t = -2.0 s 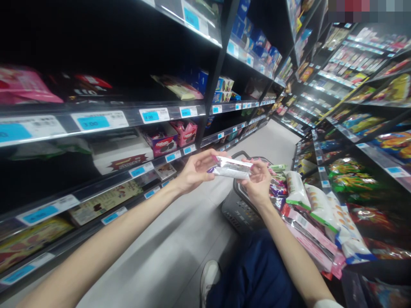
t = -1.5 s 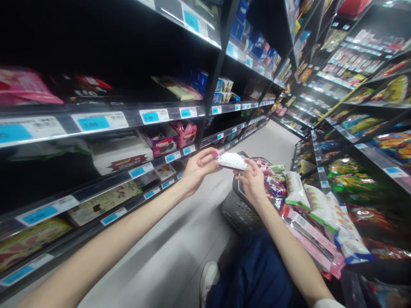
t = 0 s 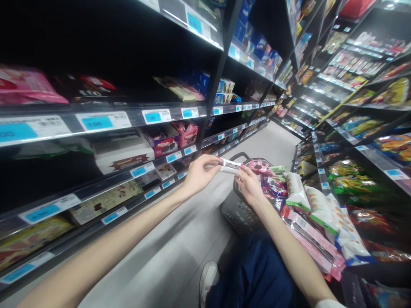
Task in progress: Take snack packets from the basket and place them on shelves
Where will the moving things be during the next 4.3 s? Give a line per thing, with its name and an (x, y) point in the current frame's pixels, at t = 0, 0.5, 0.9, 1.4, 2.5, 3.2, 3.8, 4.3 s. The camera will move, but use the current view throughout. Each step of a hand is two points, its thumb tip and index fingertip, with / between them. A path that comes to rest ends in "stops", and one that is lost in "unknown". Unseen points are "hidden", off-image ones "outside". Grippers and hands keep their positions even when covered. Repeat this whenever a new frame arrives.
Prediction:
left hand: (222, 167)/(223, 164) (223, 174)/(216, 168) (224, 174)/(218, 171) (226, 176)/(220, 171) (220, 173)/(216, 170) (222, 169)/(216, 169) (220, 167)/(214, 167) (225, 180)/(224, 166)

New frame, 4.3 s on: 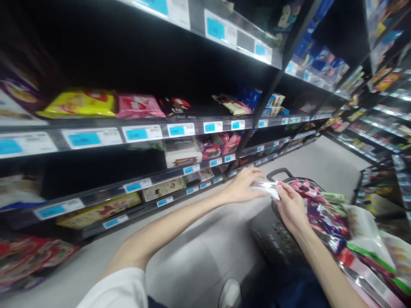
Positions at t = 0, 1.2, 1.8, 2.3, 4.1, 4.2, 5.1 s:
small purple and white snack bar: (266, 187) (266, 182) (236, 142) (230, 142) hidden hidden hidden
left hand: (267, 196)/(267, 180) (264, 186)/(261, 177) (235, 148)/(239, 140) (223, 145)/(231, 139) (214, 140)/(207, 147) (213, 140)/(207, 146) (215, 144)/(213, 146)
right hand: (277, 184)/(277, 183) (269, 190)/(278, 183) (264, 193)/(265, 193) (261, 198)/(260, 198) (263, 196)/(260, 194) (267, 194)/(266, 190) unknown

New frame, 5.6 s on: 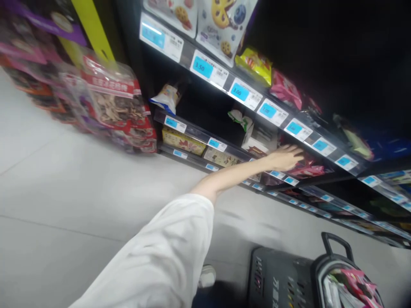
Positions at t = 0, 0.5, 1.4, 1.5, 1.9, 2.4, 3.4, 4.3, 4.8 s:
white and green biscuit pack: hidden (314, 259) (312, 258) (312, 258) (311, 256) (316, 249) (327, 245) (336, 249) (334, 245)
left hand: (296, 162)/(301, 159) (346, 197)/(334, 218) (324, 210)/(319, 218) (324, 210)/(318, 218) (323, 209)/(318, 216) (328, 213)/(328, 209) (372, 241)/(383, 225) (372, 228)/(367, 215) (377, 228)/(374, 224)

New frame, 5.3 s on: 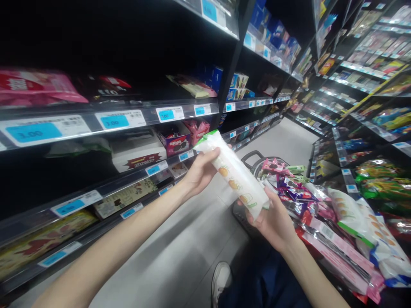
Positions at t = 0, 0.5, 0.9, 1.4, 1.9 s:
white and green biscuit pack: (234, 175) (252, 184) (263, 199) (270, 207) (255, 195)
left hand: (222, 147)/(230, 146) (254, 187)/(257, 159) (244, 204)/(266, 193) (228, 182)/(239, 160) (226, 193)/(242, 185)
right hand: (262, 187)/(244, 188) (230, 223)/(236, 194) (235, 209)/(247, 184) (235, 210)/(247, 186) (246, 202)/(241, 190)

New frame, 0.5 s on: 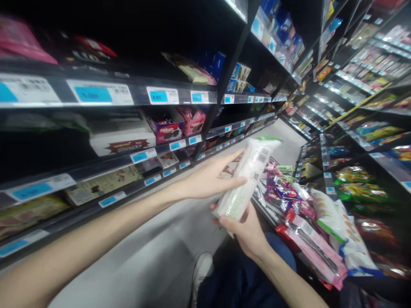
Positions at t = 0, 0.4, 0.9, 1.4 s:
white and green biscuit pack: (245, 180) (255, 195) (261, 204) (248, 190)
left hand: (248, 182)/(253, 154) (236, 199)/(258, 189) (221, 176)/(235, 153) (218, 187)/(236, 180)
right hand: (220, 217)/(228, 188) (226, 203)/(239, 180) (226, 205)/(239, 181) (237, 197)/(233, 184)

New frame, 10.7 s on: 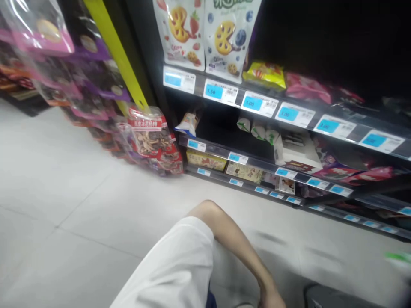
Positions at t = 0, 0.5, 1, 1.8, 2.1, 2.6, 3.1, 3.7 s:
white and green biscuit pack: hidden hidden (314, 246) (307, 243) (307, 238) (326, 282) (358, 262) (355, 265)

